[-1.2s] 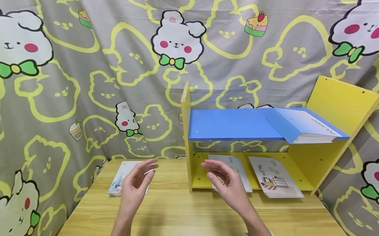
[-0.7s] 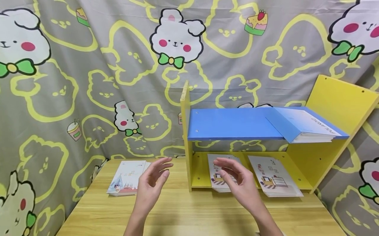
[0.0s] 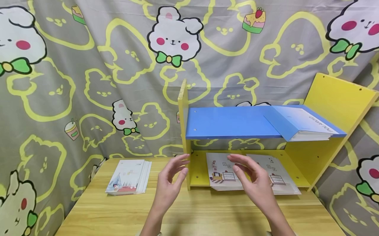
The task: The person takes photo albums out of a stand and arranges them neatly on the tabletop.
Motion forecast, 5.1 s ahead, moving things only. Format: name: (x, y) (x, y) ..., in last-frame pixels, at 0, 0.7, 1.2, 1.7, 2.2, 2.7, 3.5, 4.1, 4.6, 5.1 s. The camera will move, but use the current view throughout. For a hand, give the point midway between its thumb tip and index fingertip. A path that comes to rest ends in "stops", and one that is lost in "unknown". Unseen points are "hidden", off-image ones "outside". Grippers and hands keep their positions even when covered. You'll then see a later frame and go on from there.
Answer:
left hand: (187, 163) (206, 162) (218, 164) (230, 160) (243, 156) (259, 154) (278, 141) (287, 134) (292, 126) (293, 122)
right hand: (233, 163) (255, 163) (266, 164) (277, 163) (290, 162) (303, 160) (318, 153) (327, 146) (331, 136) (330, 131)

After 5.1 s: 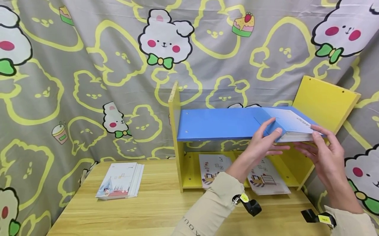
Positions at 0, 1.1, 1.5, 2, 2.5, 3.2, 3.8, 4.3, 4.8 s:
blue and white Polaroid photo album: (287, 123) (293, 124) (297, 125) (302, 128) (299, 132) (297, 137) (292, 139) (287, 140) (282, 142)
left hand: (281, 123) (289, 127) (290, 130) (291, 135) (288, 142) (286, 149) (279, 152) (272, 154) (266, 157)
right hand: (315, 131) (323, 134) (329, 137) (335, 142) (330, 149) (325, 156) (319, 157) (314, 158) (309, 160)

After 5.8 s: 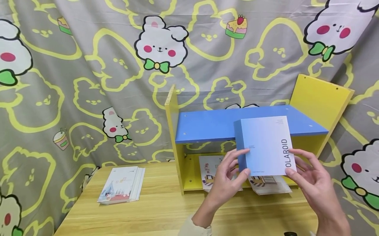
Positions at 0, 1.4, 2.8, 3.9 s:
blue and white Polaroid photo album: (265, 146) (250, 149) (226, 154) (214, 156)
left hand: (250, 161) (236, 166) (212, 171) (200, 173)
right hand: (291, 161) (275, 164) (250, 168) (237, 168)

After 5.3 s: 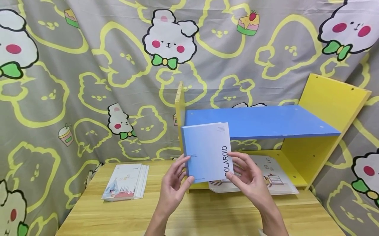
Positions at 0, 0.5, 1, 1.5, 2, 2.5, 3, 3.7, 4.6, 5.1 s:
blue and white Polaroid photo album: (207, 153) (200, 152) (195, 151) (189, 150) (186, 150) (178, 150) (170, 151) (161, 153) (153, 154) (152, 155)
left hand: (191, 169) (184, 168) (177, 168) (172, 166) (167, 166) (158, 166) (150, 167) (140, 168) (132, 168) (131, 169)
right hand: (229, 165) (222, 165) (216, 164) (210, 163) (206, 163) (197, 163) (189, 164) (180, 165) (173, 166) (170, 166)

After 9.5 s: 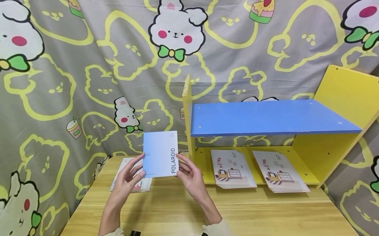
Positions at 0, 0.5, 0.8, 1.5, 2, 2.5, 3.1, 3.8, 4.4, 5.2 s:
blue and white Polaroid photo album: (160, 154) (161, 154) (161, 155) (162, 156) (162, 156) (163, 158) (163, 160) (163, 162) (164, 163) (165, 167)
left hand: (142, 164) (143, 164) (144, 164) (145, 165) (146, 166) (146, 166) (147, 167) (148, 169) (150, 171) (151, 173)
right hand: (176, 164) (176, 164) (176, 164) (176, 165) (177, 166) (177, 167) (176, 168) (177, 170) (177, 171) (177, 174)

